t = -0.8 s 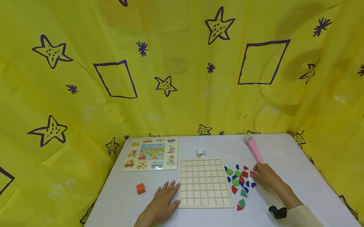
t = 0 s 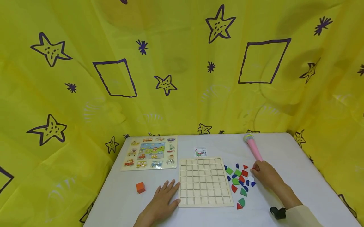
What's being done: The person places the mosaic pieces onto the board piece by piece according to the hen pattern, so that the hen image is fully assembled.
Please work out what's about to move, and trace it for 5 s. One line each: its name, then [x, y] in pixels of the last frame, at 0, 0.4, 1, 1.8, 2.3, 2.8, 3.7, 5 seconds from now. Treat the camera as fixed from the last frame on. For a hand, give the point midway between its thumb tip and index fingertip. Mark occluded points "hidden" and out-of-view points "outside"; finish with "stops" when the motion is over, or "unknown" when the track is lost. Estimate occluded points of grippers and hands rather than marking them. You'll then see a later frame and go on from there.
red quarter-circle mosaic piece: [254, 170] [255, 170] [253, 169] [250, 169] [226, 161] [195, 164] [189, 167] [190, 167]
right hand: [255, 171] [257, 172] [260, 171] [254, 170] [228, 163] [198, 166] [192, 170] [232, 163]

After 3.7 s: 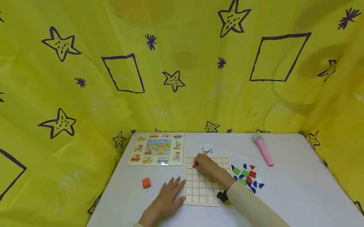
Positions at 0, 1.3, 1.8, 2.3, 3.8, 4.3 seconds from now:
red triangle mosaic piece: [252, 166] hidden hidden [252, 165] [251, 166] [239, 160]
right hand: [198, 168] [239, 164] [252, 166] [256, 166] [255, 167] [242, 163]

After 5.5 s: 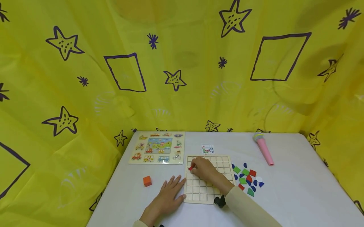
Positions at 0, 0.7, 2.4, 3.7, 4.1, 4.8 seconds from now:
white eye mosaic piece: [259, 179] [259, 179] [259, 179] [259, 176] [259, 176] [254, 170]

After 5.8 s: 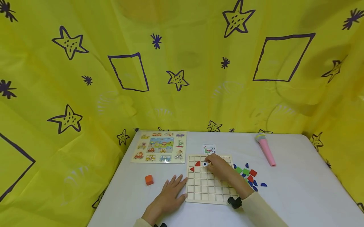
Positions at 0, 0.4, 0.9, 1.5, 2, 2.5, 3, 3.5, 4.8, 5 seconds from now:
white eye mosaic piece: [205, 165] [198, 168] stops
green square mosaic piece: [239, 170] [239, 170] [239, 170] [239, 170] [239, 170] [239, 170] [238, 169] [241, 167] [220, 165] [209, 169]
right hand: [208, 165] [200, 168] [200, 169] [199, 170] [202, 169] [231, 164] [242, 168] [243, 168] [221, 166] [211, 171]

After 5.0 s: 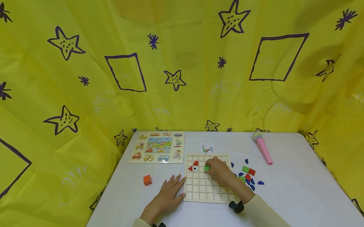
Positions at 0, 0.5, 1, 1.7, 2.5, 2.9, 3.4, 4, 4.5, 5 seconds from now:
green square mosaic piece: [207, 168] [196, 174] stops
green square mosaic piece: [245, 169] [245, 169] [245, 169] [245, 169] [245, 167] [242, 167] [237, 165] [216, 169] [198, 179] [196, 181]
right hand: [209, 170] [198, 178] [197, 178] [209, 174] [249, 169] [244, 167] [238, 166] [217, 171] [200, 181] [197, 183]

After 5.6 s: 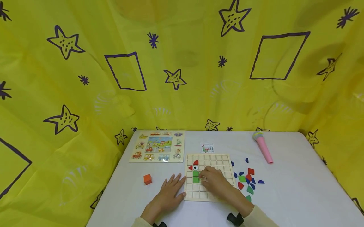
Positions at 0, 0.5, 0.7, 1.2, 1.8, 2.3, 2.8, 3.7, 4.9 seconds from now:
green quarter-circle mosaic piece: [250, 190] [250, 190] [250, 190] [251, 189] [253, 192] [254, 192] [245, 186] [197, 186] [196, 187]
right hand: [203, 182] [241, 186] [250, 190] [251, 192] [253, 193] [255, 194] [245, 188] [199, 191] [200, 189]

